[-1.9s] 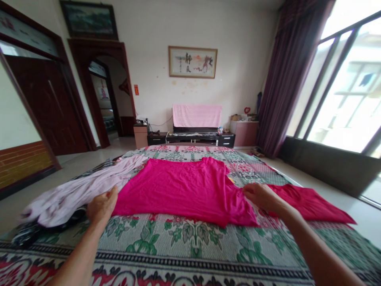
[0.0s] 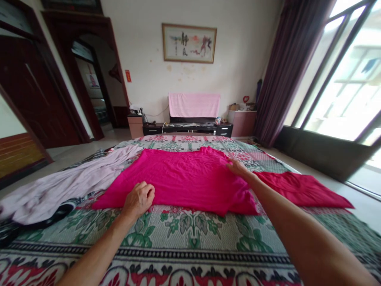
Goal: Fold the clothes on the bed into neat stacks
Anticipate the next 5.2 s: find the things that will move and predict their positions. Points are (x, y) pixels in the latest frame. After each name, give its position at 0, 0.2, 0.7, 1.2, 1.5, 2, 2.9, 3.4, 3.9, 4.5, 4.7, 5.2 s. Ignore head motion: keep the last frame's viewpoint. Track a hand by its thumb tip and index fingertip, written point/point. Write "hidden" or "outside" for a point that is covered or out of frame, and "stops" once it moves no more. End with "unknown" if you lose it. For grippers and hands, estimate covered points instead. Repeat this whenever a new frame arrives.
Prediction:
left hand: (153, 190)/(153, 193) (153, 190)/(153, 193) (152, 190)/(153, 193) (152, 190)/(152, 193) (152, 190)/(152, 193) (152, 190)/(152, 192) (152, 190)/(152, 193) (159, 199)/(159, 199) (157, 192)/(156, 197) (159, 196)/(156, 199) (159, 198)/(160, 193) (159, 198)/(159, 193)
right hand: (227, 166)/(225, 167) (232, 177)/(229, 179) (246, 212)/(244, 215) (234, 218)/(221, 207) (221, 204)/(213, 206) (224, 206)/(223, 210) (220, 211)/(220, 216) (205, 202)/(203, 208) (204, 199)/(204, 205) (201, 208)/(200, 212) (198, 218)/(189, 210) (238, 190)/(237, 192)

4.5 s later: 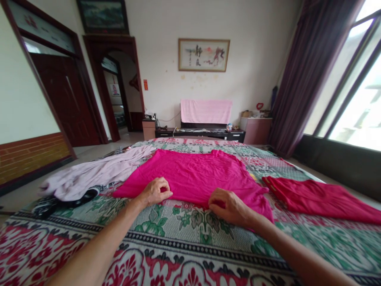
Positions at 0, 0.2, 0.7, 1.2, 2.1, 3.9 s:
left hand: (171, 191)/(168, 194) (171, 193)/(172, 189) (171, 193)/(171, 189) (173, 191)/(172, 188) (272, 232)/(268, 236) (152, 190)/(150, 188)
right hand: (213, 205)/(211, 209) (209, 214)/(201, 206) (252, 192)/(250, 194) (265, 194)/(266, 197) (272, 191)/(264, 194) (236, 192)/(232, 188)

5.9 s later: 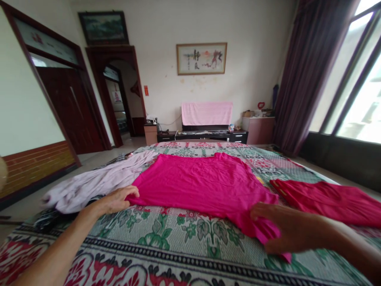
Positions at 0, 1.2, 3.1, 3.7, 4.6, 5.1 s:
magenta T-shirt: (198, 184) (200, 185) (201, 173) stops
left hand: (123, 205)/(135, 200) (123, 204)/(131, 202) (140, 169)/(141, 168) (145, 180)/(149, 177) (151, 177)/(153, 180) (137, 173)/(135, 179)
right hand: (272, 243)/(252, 220) (276, 232)/(266, 227) unknown

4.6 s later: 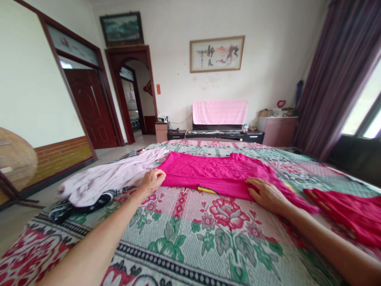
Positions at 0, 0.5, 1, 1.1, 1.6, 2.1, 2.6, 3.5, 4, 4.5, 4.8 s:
left hand: (163, 175)/(164, 178) (149, 169)/(146, 176) (114, 149)/(117, 152) (122, 151)/(124, 152) (151, 177)/(154, 178) (158, 172)/(161, 169) (159, 165)/(161, 166) (155, 181)/(161, 178) (156, 176)/(160, 175) (151, 183)/(159, 185) (151, 178)/(153, 181)
right hand: (250, 188)/(244, 182) (250, 188)/(243, 182) (249, 188)/(244, 182) (249, 188)/(244, 182) (249, 189)/(245, 188) (249, 189)/(245, 187) (249, 188)/(245, 188) (271, 204)/(262, 200) (277, 199)/(263, 198) (299, 205)/(286, 209) (266, 193)/(253, 194)

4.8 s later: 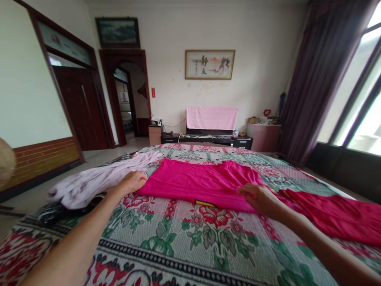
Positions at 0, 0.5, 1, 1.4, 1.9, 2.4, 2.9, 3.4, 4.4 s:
left hand: (144, 181)/(146, 183) (149, 179)/(148, 181) (148, 173)/(148, 174) (137, 191)/(136, 192) (133, 189)/(133, 190) (133, 195)/(132, 196) (144, 180)/(141, 185) (145, 184)/(143, 188) (144, 183)/(144, 183)
right hand: (247, 193)/(237, 194) (208, 187)/(207, 190) (208, 185)/(207, 187) (208, 185)/(206, 187) (208, 186)/(207, 187) (209, 186)/(206, 186) (209, 186)/(207, 187) (209, 186)/(206, 187) (203, 189)/(199, 189)

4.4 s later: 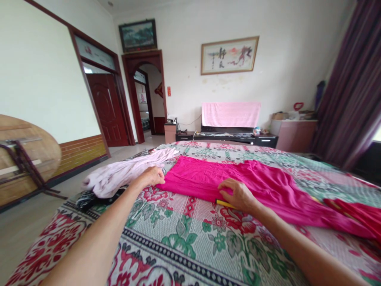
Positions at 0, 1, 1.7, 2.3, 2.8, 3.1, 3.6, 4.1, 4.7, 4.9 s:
left hand: (162, 179)/(163, 179) (169, 169)/(168, 169) (164, 179)/(169, 173) (159, 184)/(165, 182) (158, 182)/(163, 181) (166, 175)/(167, 173) (168, 168)/(168, 167) (168, 169)/(170, 164) (164, 180)/(170, 173) (163, 180)/(169, 177)
right hand: (224, 190)/(219, 190) (224, 190)/(220, 189) (224, 190)/(220, 190) (224, 190)/(220, 190) (227, 190)/(222, 189) (226, 190)/(222, 189) (226, 190)/(222, 190) (226, 190)/(222, 189) (215, 199)/(210, 201) (215, 196)/(211, 200)

